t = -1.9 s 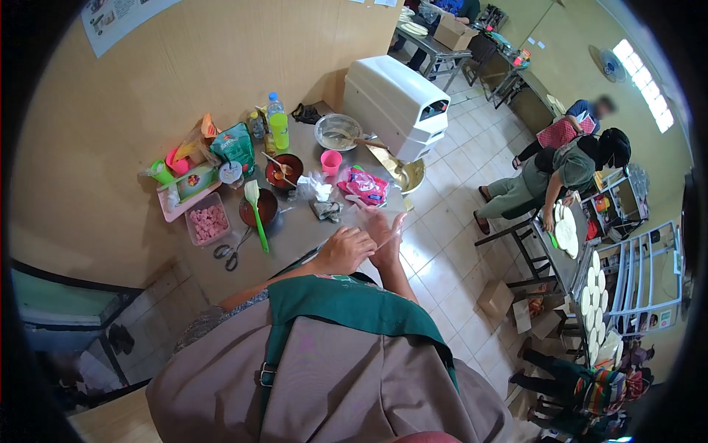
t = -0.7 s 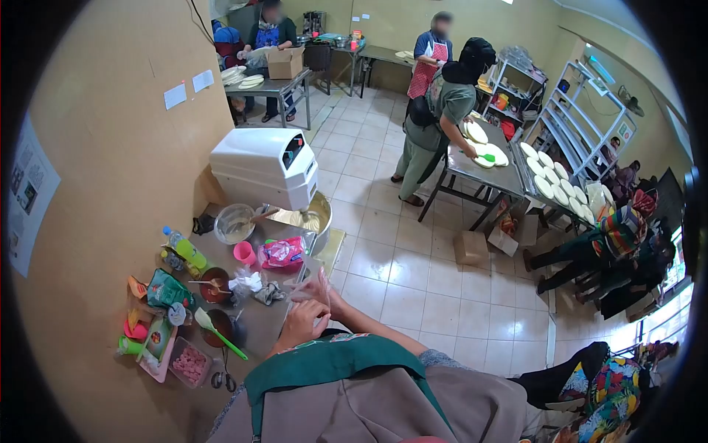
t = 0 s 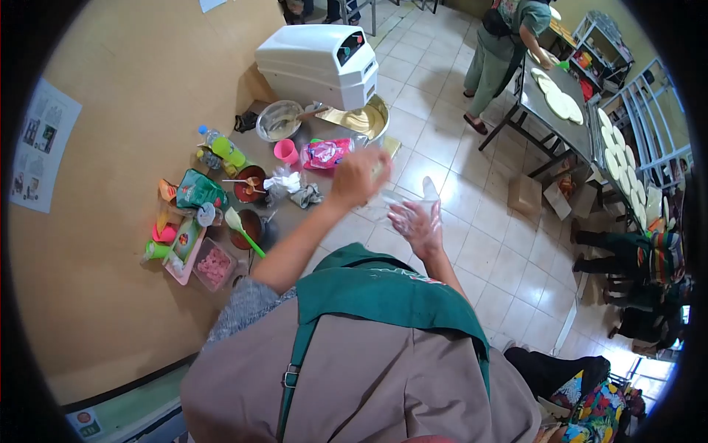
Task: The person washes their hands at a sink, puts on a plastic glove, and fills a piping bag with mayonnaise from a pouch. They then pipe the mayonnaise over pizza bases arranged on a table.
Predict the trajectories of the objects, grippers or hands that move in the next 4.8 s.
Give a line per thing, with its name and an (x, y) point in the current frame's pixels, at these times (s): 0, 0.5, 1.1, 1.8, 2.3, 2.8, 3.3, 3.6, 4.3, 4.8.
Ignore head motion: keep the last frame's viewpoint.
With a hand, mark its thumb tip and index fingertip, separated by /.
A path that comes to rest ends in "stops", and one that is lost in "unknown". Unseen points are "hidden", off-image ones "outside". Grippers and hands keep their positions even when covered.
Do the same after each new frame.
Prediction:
left hand: (389, 163)/(383, 159) (359, 39)/(345, 28) (451, 111)/(449, 102) (475, 137)/(470, 136) (481, 148)/(479, 145) (484, 137)/(479, 134) (479, 128)/(475, 126) (462, 134)/(457, 131) (376, 162)/(367, 163) (254, 211)/(247, 207)
right hand: (437, 199)/(403, 200) (467, 171)/(443, 171) (483, 137)/(460, 136) (467, 127)/(457, 128) (482, 127)/(453, 128) (481, 108)/(456, 104) (492, 84)/(458, 72) (461, 80)/(419, 74) (353, 106)/(323, 116) (239, 190)/(234, 187)

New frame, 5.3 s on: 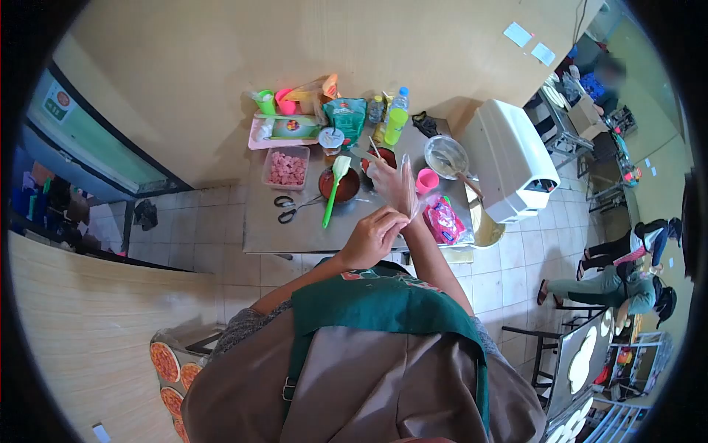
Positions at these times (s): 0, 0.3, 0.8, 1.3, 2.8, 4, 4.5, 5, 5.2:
left hand: (402, 226)/(405, 220) (370, 195)/(368, 183) (361, 175)/(363, 171) (343, 170)/(340, 162) (367, 189)/(375, 186) (361, 189)/(359, 194) (368, 192)/(369, 196) (360, 193)/(360, 190) (380, 201)/(374, 190)
right hand: (405, 164)/(375, 161) (430, 176)/(379, 170) (433, 182)/(371, 177) (439, 179)/(383, 166) (468, 179)/(415, 142) (469, 177)/(410, 138) (474, 179)/(418, 136) (465, 173)/(399, 139) (466, 179)/(402, 138)

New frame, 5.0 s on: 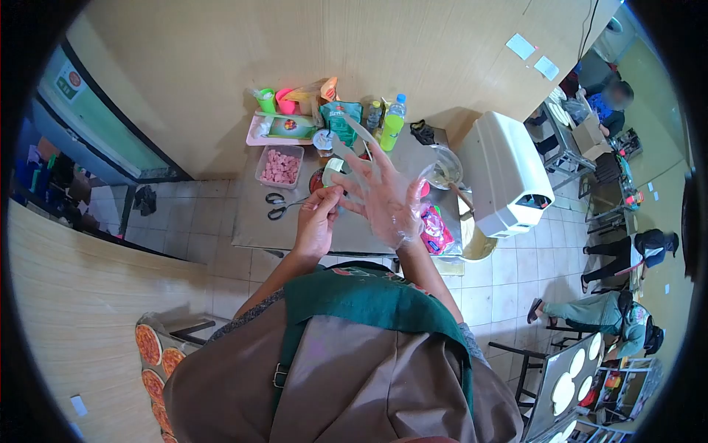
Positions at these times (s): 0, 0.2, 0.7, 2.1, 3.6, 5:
left hand: (336, 193)/(336, 190) (353, 202)/(350, 192) (363, 211)/(358, 212) (327, 182)/(327, 179) (342, 203)/(345, 199) (334, 190)/(340, 183)
right hand: (432, 177)/(373, 142) (432, 184)/(375, 141) (446, 189)/(398, 139) (415, 204)/(372, 145) (425, 217)/(381, 157) (392, 230)/(363, 167)

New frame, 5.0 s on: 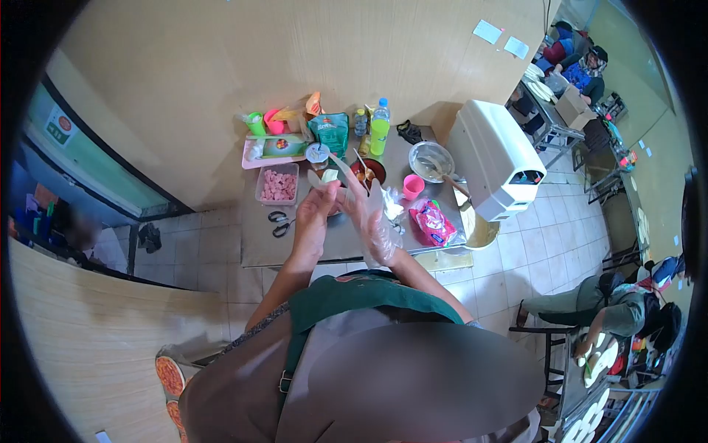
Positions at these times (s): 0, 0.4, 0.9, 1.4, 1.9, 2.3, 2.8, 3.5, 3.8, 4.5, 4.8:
left hand: (332, 192)/(336, 186) (338, 194)/(348, 189) (344, 197)/(338, 188) (341, 196)/(336, 195) (335, 208)/(327, 206) (383, 241)/(374, 239) (398, 247)/(390, 246) (395, 232)/(391, 227) (389, 244)/(385, 228) (325, 185)/(323, 178) (352, 195)/(343, 184)
right hand: (389, 216)/(355, 166) (401, 202)/(354, 165) (371, 194)/(340, 166) (390, 197)/(335, 182) (339, 212)/(349, 174) (350, 194)/(358, 168) (362, 193)/(354, 173) (401, 171)/(372, 144) (418, 165)/(367, 155) (419, 172)/(354, 164) (409, 171)/(347, 163)

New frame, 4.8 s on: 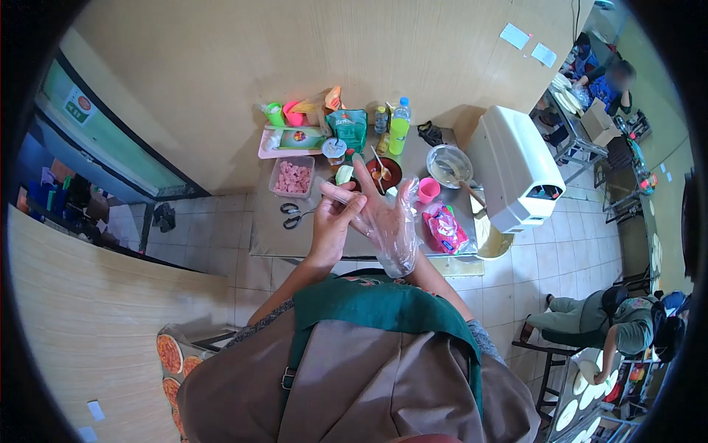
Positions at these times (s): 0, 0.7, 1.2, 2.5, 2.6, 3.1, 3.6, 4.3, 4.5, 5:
green plastic cup: (274, 114) (274, 114) (274, 114) (274, 114) (274, 114) (274, 114) (274, 114) (272, 111) (271, 109) (302, 137)
clear plastic piping bag: (267, 107) (267, 107) (267, 107) (267, 107) (267, 107) (267, 107) (267, 107) (262, 105) (262, 103) (291, 125)
left hand: (357, 197)/(351, 185) (334, 191)/(334, 191) (333, 206)/(329, 197) (412, 262)/(411, 256) (408, 257)/(401, 250) (401, 261)/(400, 257) (356, 240)/(355, 228) (282, 119)/(265, 116) (279, 114)/(264, 111) (303, 148)/(291, 127)
right hand: (416, 179)/(355, 164) (350, 243)/(350, 174) (336, 221)/(350, 164) (359, 204)/(400, 137) (361, 205)/(400, 137) (399, 202)/(419, 136) (397, 152)/(367, 151) (388, 198)/(380, 205) (392, 200)/(383, 208) (302, 161)/(308, 141)

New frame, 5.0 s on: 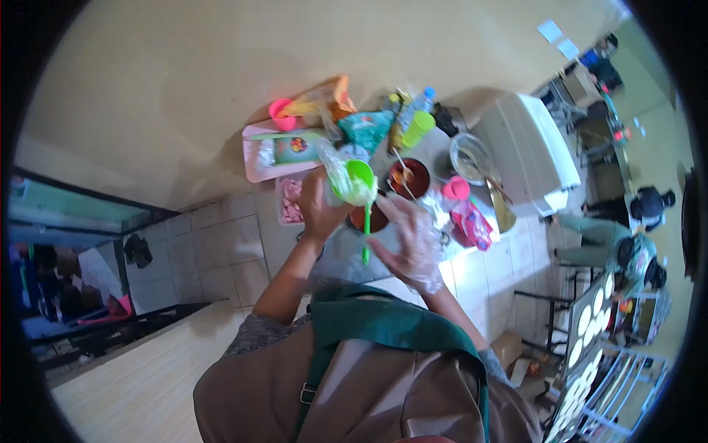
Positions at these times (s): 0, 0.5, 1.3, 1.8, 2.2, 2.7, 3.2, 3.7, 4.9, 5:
green plastic cup: (353, 183) (421, 263) (394, 255) stops
clear plastic piping bag: (341, 173) (471, 246) (408, 253) (406, 261) (398, 262) (400, 264) (410, 268) (401, 261) (385, 255) (385, 255)
left hand: (352, 194)/(330, 167) (421, 278)/(415, 254) (387, 267)/(380, 250) (401, 265)/(398, 260) (395, 260)/(395, 262) (394, 261)/(393, 263) (390, 273)/(393, 271) (384, 279)/(388, 258) (366, 271)/(364, 263) (364, 271)/(362, 265)
right hand: (384, 236)/(392, 210) (464, 262)/(455, 251) (415, 260)/(414, 252) (415, 260)/(411, 250) (413, 263)/(412, 258) (414, 263)/(415, 257) (429, 266)/(436, 262) (416, 272)/(419, 246) (425, 264)/(419, 252) (419, 265)/(414, 254)

